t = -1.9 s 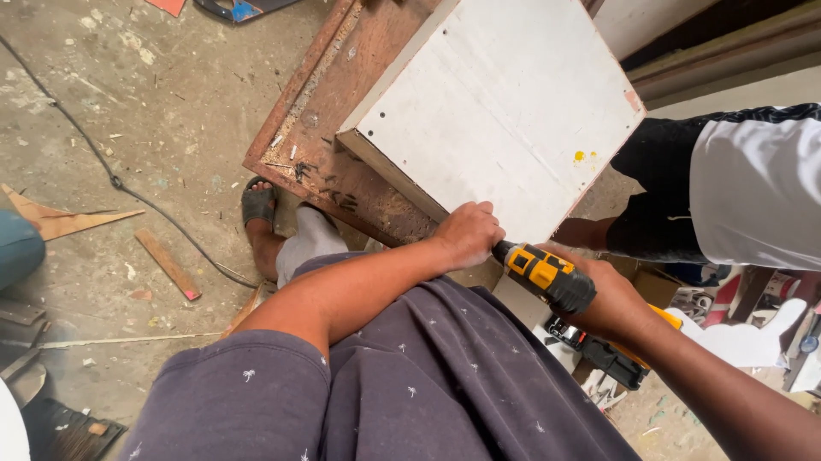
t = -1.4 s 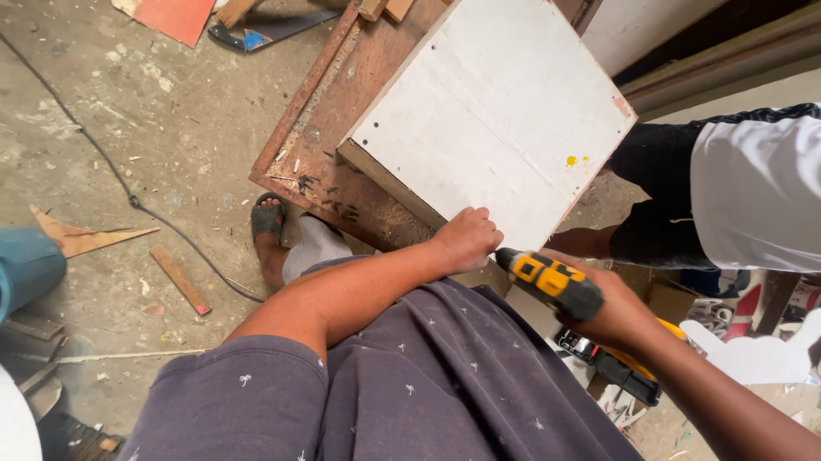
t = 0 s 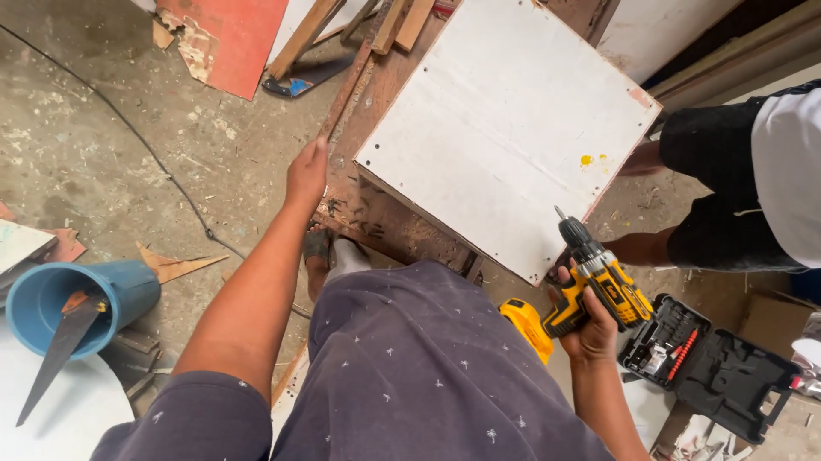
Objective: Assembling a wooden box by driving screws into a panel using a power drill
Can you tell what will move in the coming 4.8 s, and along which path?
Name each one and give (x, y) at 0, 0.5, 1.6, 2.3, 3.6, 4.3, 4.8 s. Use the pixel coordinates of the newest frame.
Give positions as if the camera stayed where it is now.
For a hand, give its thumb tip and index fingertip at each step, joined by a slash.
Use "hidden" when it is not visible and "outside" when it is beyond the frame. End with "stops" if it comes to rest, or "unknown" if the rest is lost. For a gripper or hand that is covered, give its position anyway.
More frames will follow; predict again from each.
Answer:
yellow and black cordless drill: (608, 287) (610, 220) (671, 164) (600, 241) (550, 327) (553, 320) (553, 295)
white square panel: (508, 134) (498, 121) (498, 137) (497, 134) (486, 133) stops
wooden framed box: (413, 209) (427, 226) hidden (384, 155) (383, 174) stops
left hand: (322, 142)/(327, 143) (364, 161)/(358, 149) (381, 175)/(375, 171) (384, 37)/(380, 33) (471, 260)/(481, 229) stops
right hand: (585, 287)/(584, 267) (590, 227)/(590, 220) (647, 180)/(640, 166) (588, 246)/(581, 230) (514, 343)/(521, 354) (516, 329)/(524, 348) (519, 295)/(526, 303)

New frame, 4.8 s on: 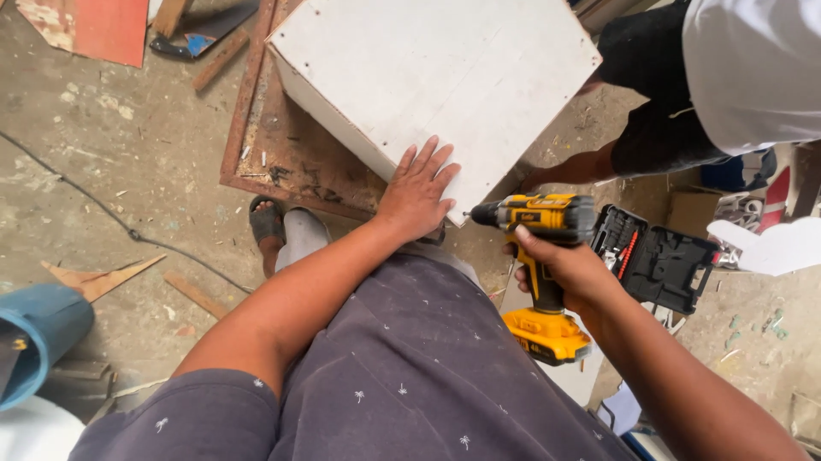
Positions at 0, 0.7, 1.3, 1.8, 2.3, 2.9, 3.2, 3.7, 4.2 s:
yellow and black cordless drill: (541, 222) (512, 240) (518, 245) (532, 236) (528, 240) (558, 212) (555, 217) (558, 237) (560, 250)
left hand: (452, 205)/(456, 170) (457, 237)/(482, 197) (452, 239)/(468, 209) (459, 237)/(473, 204) (464, 228)/(467, 217) (464, 219)/(467, 216) (461, 221)/(454, 214) (461, 225)/(454, 212) (399, 180)/(397, 185)
right hand: (510, 228)/(514, 236) (478, 259)/(486, 275) (489, 274)/(494, 283) (502, 267)/(512, 288) (497, 265)/(509, 270) (520, 236)/(528, 230) (518, 224)/(516, 226) (523, 246)/(518, 225) (525, 257)/(520, 236)

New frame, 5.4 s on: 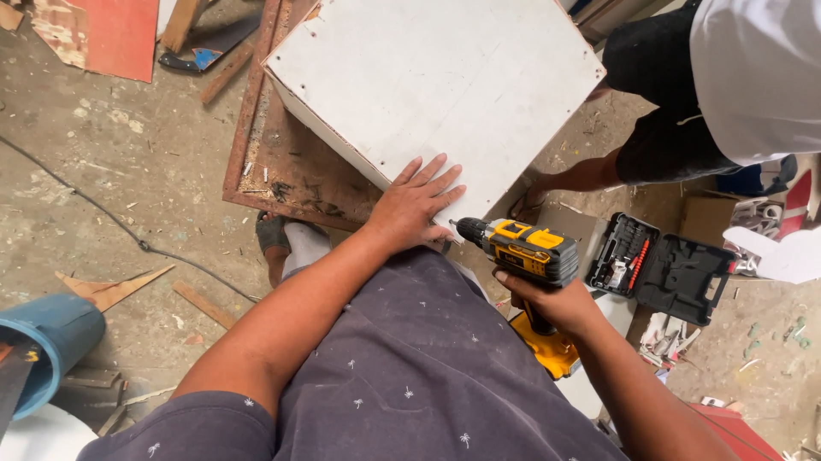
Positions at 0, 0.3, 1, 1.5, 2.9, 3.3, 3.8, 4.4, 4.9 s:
yellow and black cordless drill: (529, 254) (508, 243) (505, 258) (513, 250) (553, 248) (527, 255) (517, 240) (509, 243) (513, 246)
left hand: (450, 239)/(463, 190) (450, 240)/(464, 192) (442, 235)/(464, 191) (442, 232)/(463, 200) (445, 230)/(450, 221) (447, 229)/(453, 223) stops
right hand: (491, 276)/(505, 302) (470, 258)/(485, 280) (459, 265)/(464, 271) (466, 269)/(468, 274) (508, 271)/(515, 277) (486, 275)/(490, 283) (482, 246)/(483, 268) (474, 270)/(487, 290) (482, 278)/(489, 289)

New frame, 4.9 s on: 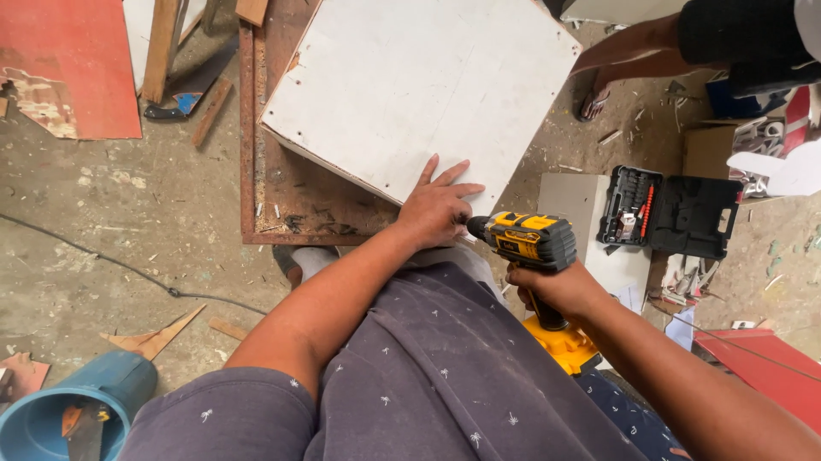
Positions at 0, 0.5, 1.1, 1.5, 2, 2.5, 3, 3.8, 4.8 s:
yellow and black cordless drill: (526, 241) (589, 276) (583, 269) (586, 271) (589, 283) (592, 273) (594, 249) (605, 232) (588, 206)
white square panel: (423, 90) (420, 83) (422, 85) (423, 86) (425, 87) (440, 88) (440, 88) (445, 79) (472, 71)
left hand: (465, 235)/(468, 224) (468, 219)/(465, 220) (436, 226)/(439, 237) (434, 225)/(440, 235) (440, 229)/(448, 239) (464, 205)/(449, 220) (286, 170)/(264, 140) (328, 117)/(265, 87) (307, 47)/(315, 60)
right hand: (503, 276)/(512, 285) (542, 303)/(541, 296) (552, 290)/(554, 258) (557, 290)/(559, 268) (557, 299)/(559, 279) (561, 288)/(565, 269) (565, 263)/(562, 252) (576, 235)/(574, 228) (564, 212)/(557, 206)

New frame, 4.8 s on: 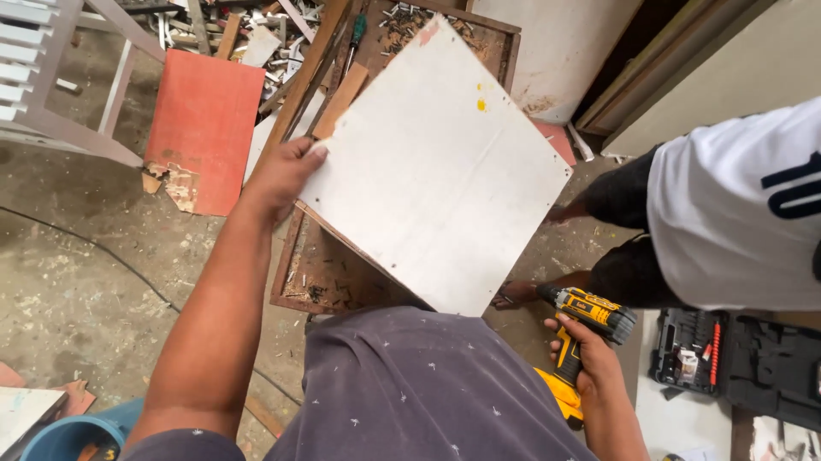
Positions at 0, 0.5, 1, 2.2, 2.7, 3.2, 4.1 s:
yellow and black cordless drill: (588, 314) (583, 333) (572, 357) (548, 424) outside (591, 428) (555, 411)
white square panel: (434, 173) (143, 51) (131, 298) (512, 220) (558, 340) (527, 367) (533, 359)
left hand: (324, 152)/(329, 160) (95, 130)/(85, 116) (199, 346)/(184, 341) (363, 216)/(377, 226) (512, 328)/(511, 334) (521, 349)/(516, 347) (532, 261)/(519, 248)
right hand: (561, 317)/(558, 311) (560, 335)/(556, 331) (551, 366)/(556, 367) (528, 422)/(528, 422) outside (565, 442)/(596, 417) (531, 419)/(568, 414)

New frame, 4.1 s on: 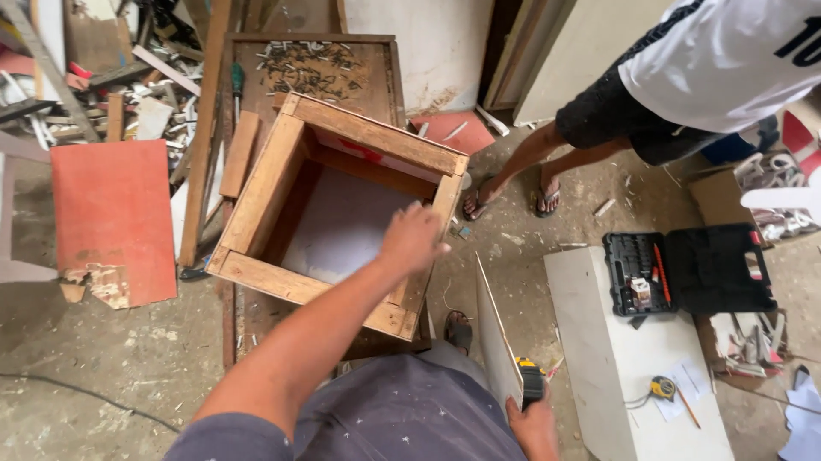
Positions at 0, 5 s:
left hand: (450, 252)/(435, 244) (323, 359)/(322, 358)

